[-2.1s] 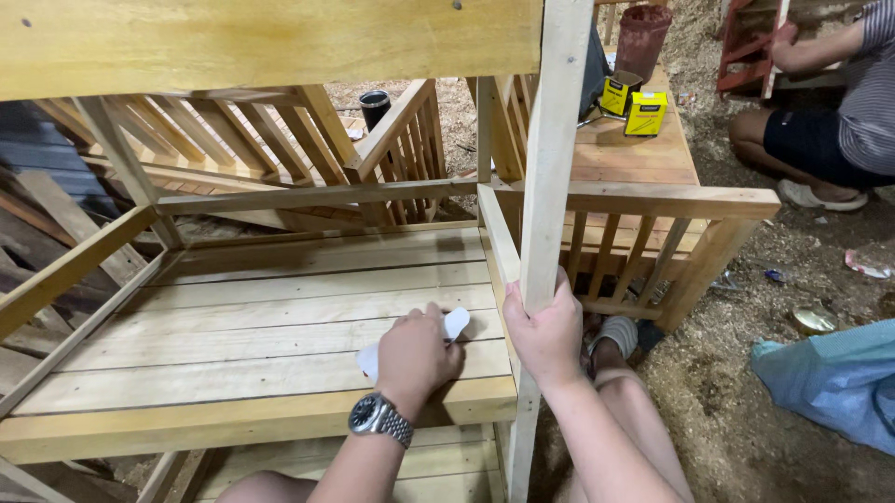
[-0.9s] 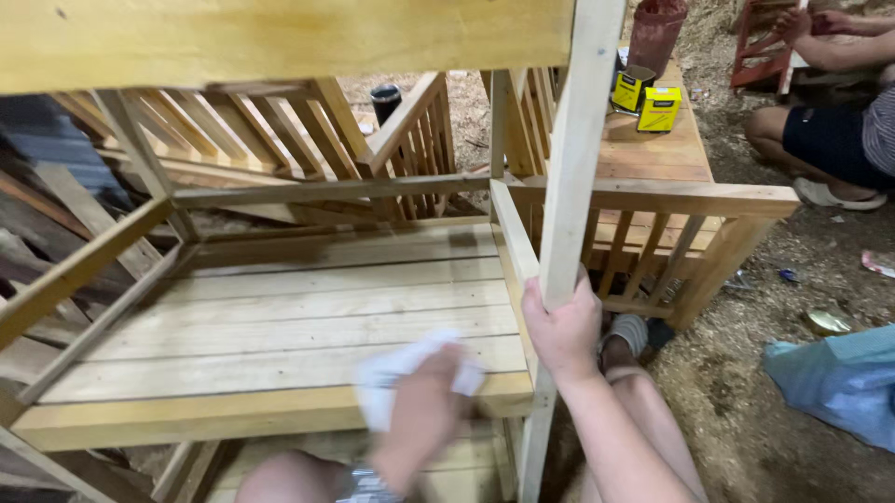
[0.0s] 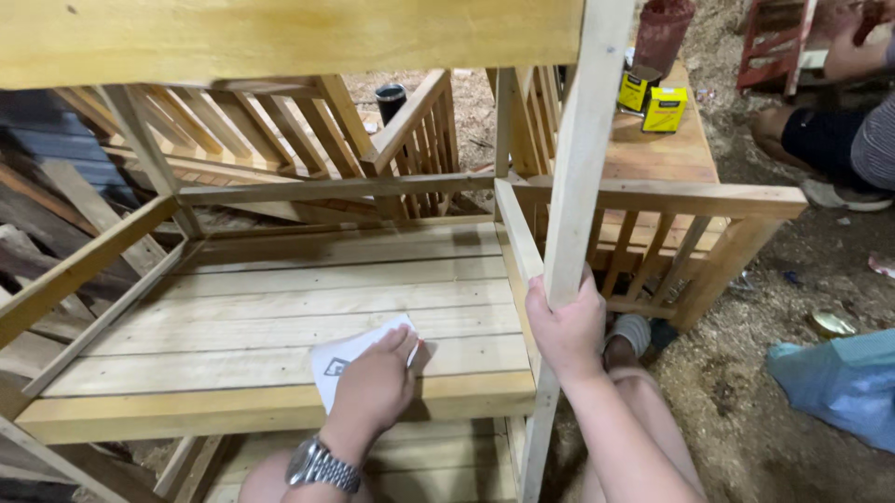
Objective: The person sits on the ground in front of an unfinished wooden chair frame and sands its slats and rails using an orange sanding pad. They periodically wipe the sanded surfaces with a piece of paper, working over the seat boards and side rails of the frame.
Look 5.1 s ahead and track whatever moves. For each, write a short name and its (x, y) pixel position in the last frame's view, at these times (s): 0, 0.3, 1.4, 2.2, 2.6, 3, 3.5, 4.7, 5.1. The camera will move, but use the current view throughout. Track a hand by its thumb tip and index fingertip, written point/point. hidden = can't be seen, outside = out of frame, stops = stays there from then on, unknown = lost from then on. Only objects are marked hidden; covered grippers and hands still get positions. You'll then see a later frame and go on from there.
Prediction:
orange sandpaper sheet with white backing: (361, 362) (447, 356) (437, 367) (393, 380) (299, 388) (404, 373) (373, 369) (308, 369) (372, 362)
left hand: (425, 354)/(423, 337) (502, 366)/(504, 334) (487, 385)/(488, 357) (458, 389)/(467, 371) (377, 371)/(377, 356) (450, 394)/(448, 364) (424, 378)/(428, 357) (378, 352)/(383, 348) (428, 365)/(437, 348)
right hand: (537, 283)/(553, 265) (535, 283)/(551, 270) (534, 285)/(546, 272) (536, 286)/(549, 269) (534, 286)/(570, 259) (448, 375)/(444, 327) (448, 408)/(457, 376) (466, 388)/(464, 351) (455, 366)/(457, 323)

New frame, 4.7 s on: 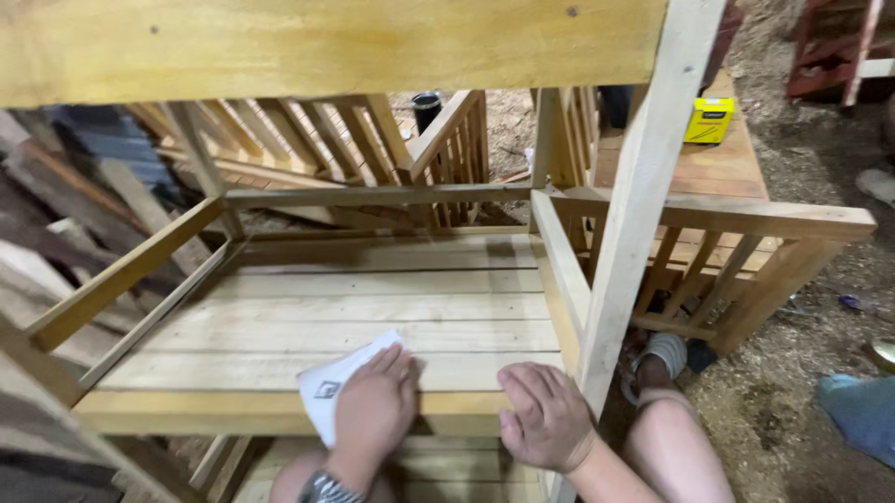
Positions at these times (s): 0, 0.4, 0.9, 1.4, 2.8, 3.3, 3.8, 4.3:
orange sandpaper sheet with white backing: (347, 380) (409, 375) (451, 353) (441, 342) (366, 340) (449, 338) (490, 333) (500, 329)
left hand: (416, 366)/(420, 362) (466, 382)/(474, 364) (497, 367)/(506, 344) (488, 357)/(490, 328) (407, 341)/(411, 317) (485, 351)/(494, 336) (519, 357)/(530, 340) (523, 354)/(536, 340)
right hand: (507, 409)/(507, 372) (495, 386)/(498, 341) (500, 371)/(515, 318) (490, 368)/(511, 312) (496, 371)/(510, 359) (504, 422)/(517, 424) (503, 409)/(516, 411) (506, 426)/(519, 424)

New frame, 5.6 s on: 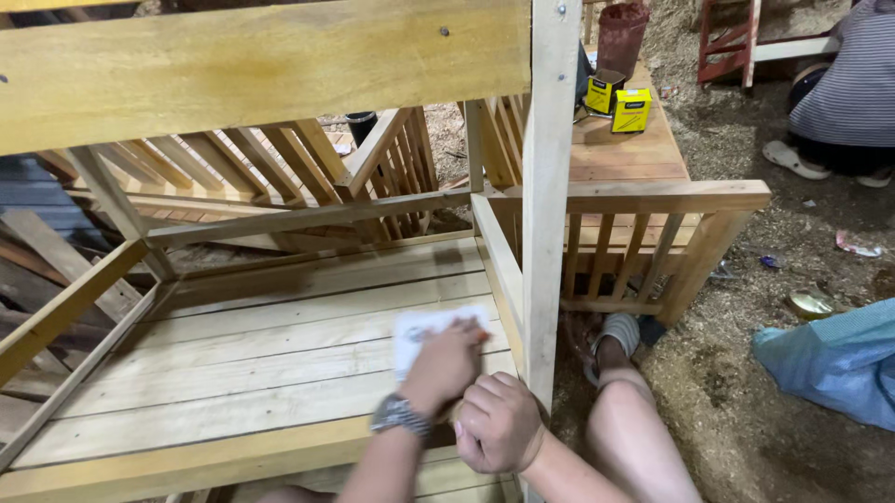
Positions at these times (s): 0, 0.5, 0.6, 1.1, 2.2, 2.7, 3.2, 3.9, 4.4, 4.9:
orange sandpaper sheet with white backing: (441, 338) (430, 347) (461, 341) (465, 342) (334, 324) (419, 321) (400, 334) (416, 333) (334, 352) (319, 357)
left hand: (476, 352)/(485, 339) (469, 358)/(474, 333) (501, 361)/(506, 340) (501, 368)/(509, 347) (302, 332)/(326, 311) (342, 341)/(351, 332) (261, 367)/(257, 350) (222, 380)/(222, 360) (238, 396)/(237, 371) (222, 395)/(219, 366)
right hand: (459, 426)/(473, 424) (460, 425)/(471, 421) (460, 424)/(471, 421) (462, 434)/(473, 430) (448, 379)/(448, 361) (439, 317)/(427, 306) (365, 378)/(373, 340) (384, 374)/(386, 328) (312, 394)/(305, 353) (278, 402)/(276, 363)

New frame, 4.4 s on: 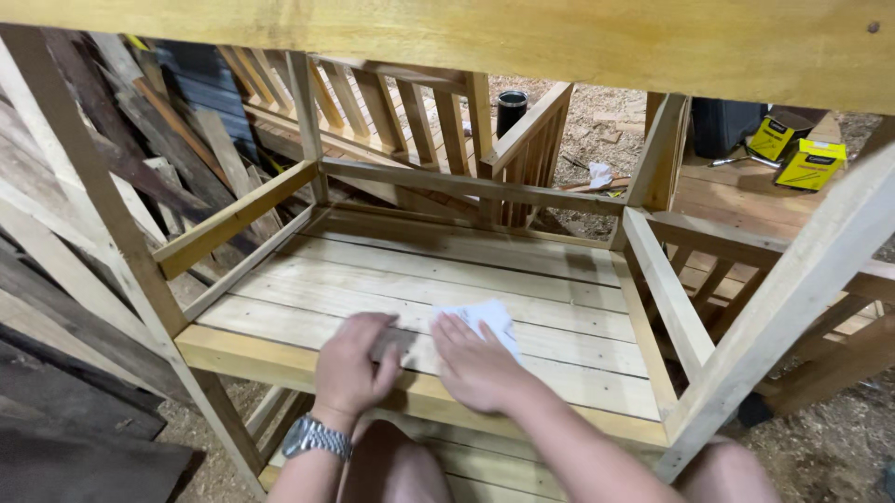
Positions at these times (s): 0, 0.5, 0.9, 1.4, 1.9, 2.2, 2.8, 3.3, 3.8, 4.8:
orange sandpaper sheet with white backing: (474, 331) (459, 332) (518, 356) (519, 358) (509, 352) (431, 329) (424, 320) (436, 322) (502, 344) (428, 314)
left hand: (394, 343)/(396, 319) (380, 337)/(381, 309) (385, 337)/(385, 312) (384, 337)/(385, 311) (380, 338)/(375, 309) (371, 333)/(359, 298) (367, 333)/(348, 293) (371, 333)/(355, 294) (373, 335)/(350, 292) (375, 337)/(345, 288)
right hand: (448, 365)/(443, 322) (417, 361)/(416, 322) (480, 393)/(468, 346) (498, 401)/(473, 360) (499, 393)/(466, 361) (404, 369)/(392, 330) (391, 353)/(383, 317) (403, 359)/(398, 319) (469, 378)/(464, 336) (409, 347)/(396, 318)

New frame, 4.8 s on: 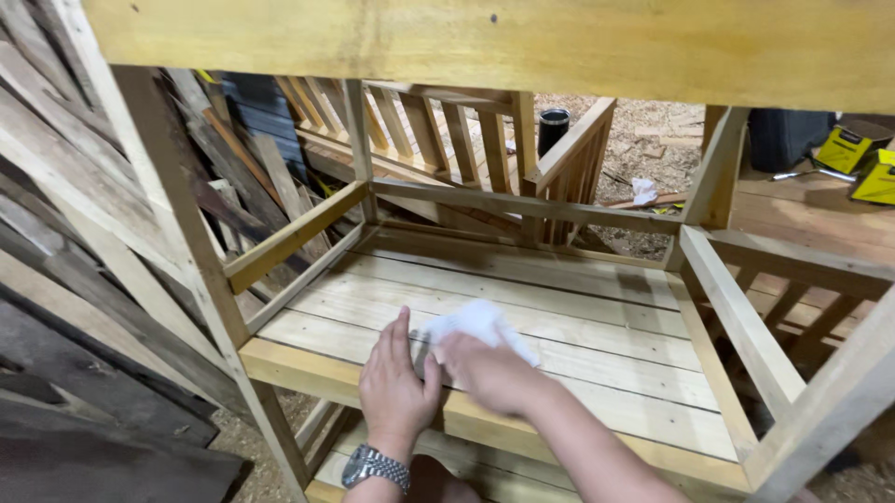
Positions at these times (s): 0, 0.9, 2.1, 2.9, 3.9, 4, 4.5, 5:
orange sandpaper sheet with white backing: (480, 334) (540, 362) (557, 366) (551, 364) (560, 381) (606, 397) (552, 386) (596, 396)
left hand: (428, 356)/(399, 306) (429, 358)/(413, 323) (429, 363)/(417, 334) (521, 384)/(509, 381) (516, 380)/(501, 352) (515, 381)/(499, 353) (509, 390)/(507, 358) (578, 420)/(584, 408)
right hand: (460, 368)/(447, 337) (483, 386)/(487, 349) (526, 394)/(521, 353) (527, 419)/(514, 370) (539, 425)/(533, 385) (584, 440)/(578, 404) (524, 426)/(518, 400) (653, 462)/(659, 428)

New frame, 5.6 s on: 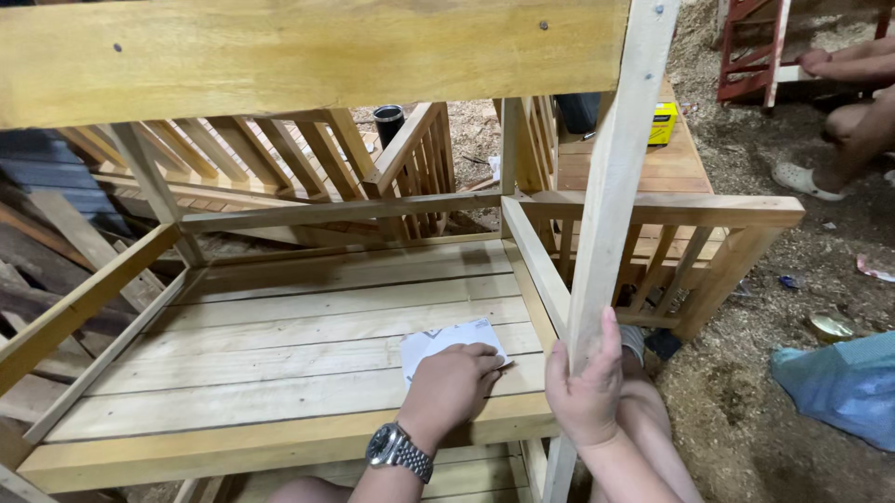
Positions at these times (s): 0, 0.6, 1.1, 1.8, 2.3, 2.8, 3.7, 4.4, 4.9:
orange sandpaper sheet with white backing: (452, 352) (452, 354) (443, 355) (419, 353) (422, 350) (392, 354) (479, 361) (429, 366) (451, 365)
left hand: (495, 375)/(501, 367) (491, 381)/(492, 380) (486, 375)/(484, 377) (460, 373)/(467, 369) (455, 378)/(464, 375) (425, 387)/(439, 375) (511, 396)/(522, 391) (456, 403)/(475, 390) (487, 402)/(495, 396)

